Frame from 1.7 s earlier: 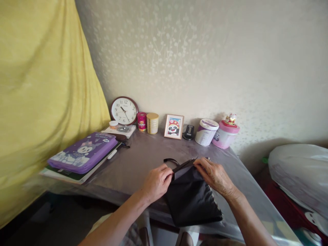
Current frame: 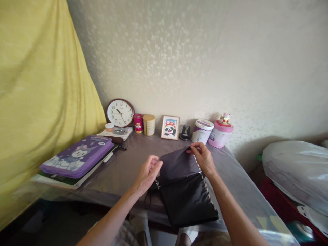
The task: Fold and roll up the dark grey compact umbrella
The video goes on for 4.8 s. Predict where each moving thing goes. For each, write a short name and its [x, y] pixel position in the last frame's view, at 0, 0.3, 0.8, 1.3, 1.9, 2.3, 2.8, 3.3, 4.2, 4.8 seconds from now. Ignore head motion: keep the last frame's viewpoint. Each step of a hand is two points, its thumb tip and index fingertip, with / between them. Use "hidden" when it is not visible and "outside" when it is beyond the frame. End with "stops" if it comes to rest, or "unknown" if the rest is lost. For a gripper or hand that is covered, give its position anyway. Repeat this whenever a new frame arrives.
dark grey compact umbrella: [183, 183] [181, 181] [178, 180] [179, 181] [178, 180] [180, 184] [181, 183] [182, 182] [177, 180] [178, 182]
left hand: [161, 163]/[160, 160] [163, 165]/[162, 170] [159, 165]/[159, 168] [157, 166]/[157, 156] [158, 166]/[160, 162] [173, 174]/[175, 166] [167, 164]/[164, 173] [168, 167]/[167, 170] [160, 161]/[162, 161] [159, 163]/[159, 165]
right hand: [191, 147]/[192, 146] [186, 148]/[185, 143] [175, 172]/[172, 171] [189, 178]/[187, 174] unknown

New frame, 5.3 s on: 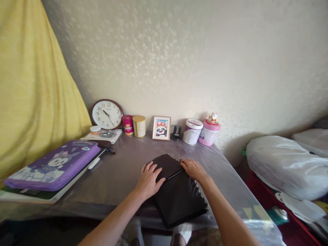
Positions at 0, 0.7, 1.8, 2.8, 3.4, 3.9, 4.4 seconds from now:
left hand: [164, 178]/[162, 169] [159, 178]/[160, 172] [167, 188]/[173, 175] [160, 175]/[161, 182] [157, 174]/[151, 184] [155, 171]/[150, 180] [152, 169]/[150, 176]
right hand: [181, 163]/[180, 163] [196, 184]/[198, 185] [199, 176]/[192, 163] [185, 163]/[185, 156] [183, 159]/[183, 159] [182, 157]/[181, 158] [178, 162]/[175, 159]

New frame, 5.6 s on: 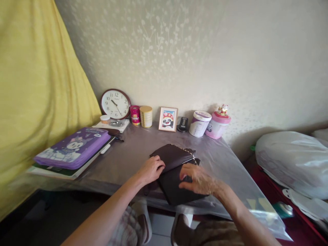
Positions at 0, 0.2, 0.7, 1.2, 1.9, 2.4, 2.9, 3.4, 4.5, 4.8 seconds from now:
left hand: [163, 166]/[165, 167] [162, 166]/[164, 169] [160, 168]/[166, 169] [170, 169]/[171, 172] [160, 159]/[155, 165] [155, 155]/[155, 161] [155, 156]/[155, 161] [154, 158]/[153, 153] [158, 161]/[161, 164] [157, 169]/[168, 167]
right hand: [181, 185]/[182, 181] [185, 207]/[182, 197] [188, 188]/[187, 190] [181, 165]/[180, 164] [188, 145]/[189, 147] [180, 151]/[178, 144] [177, 154]/[174, 144] [173, 156]/[172, 156] [187, 193]/[184, 195] [186, 177]/[183, 178]

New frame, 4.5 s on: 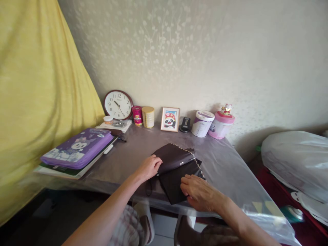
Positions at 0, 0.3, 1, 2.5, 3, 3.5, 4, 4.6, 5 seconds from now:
left hand: [161, 161]/[163, 164] [159, 169]/[170, 167] [167, 165]/[165, 172] [158, 157]/[158, 160] [163, 160]/[162, 162] [163, 165]/[162, 164] [159, 176]/[162, 162] [157, 178]/[162, 161] [165, 175]/[162, 159]
right hand: [190, 195]/[187, 197] [188, 179]/[186, 180] [196, 158]/[194, 159] [176, 156]/[173, 150] [186, 155]/[184, 156] [184, 205]/[181, 196] [188, 196]/[186, 199] [183, 169]/[183, 172] [178, 160]/[178, 161]

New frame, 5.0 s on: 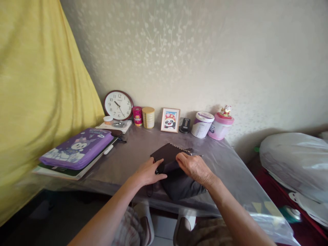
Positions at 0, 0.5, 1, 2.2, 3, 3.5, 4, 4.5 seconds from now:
left hand: [166, 176]/[163, 159] [164, 163]/[160, 166] [159, 162]/[156, 163] [166, 161]/[161, 169] [161, 158]/[158, 158] [162, 160]/[166, 156] [165, 162]/[166, 163] [169, 165]/[164, 163]
right hand: [179, 160]/[179, 161] [174, 151]/[173, 151] [170, 157]/[167, 150] [183, 185]/[185, 182] [193, 184]/[190, 185] [193, 165]/[192, 167] [185, 152]/[183, 151] [175, 147]/[174, 147]

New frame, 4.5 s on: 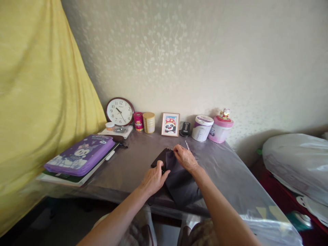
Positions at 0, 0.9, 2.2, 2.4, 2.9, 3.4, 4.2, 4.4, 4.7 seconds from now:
left hand: [169, 170]/[164, 167] [169, 172]/[168, 165] [165, 165]/[165, 163] [165, 165]/[165, 163] [165, 166]/[166, 163] [165, 164]/[168, 164] [166, 167]/[162, 165] [165, 166]/[163, 165] [165, 166]/[165, 160]
right hand: [175, 151]/[174, 151] [180, 154]/[180, 156] [185, 203]/[183, 200] [185, 200]/[184, 203] [184, 170]/[182, 171] [180, 154]/[178, 154] [169, 151]/[167, 151] [167, 154]/[166, 153] [173, 154]/[175, 158]

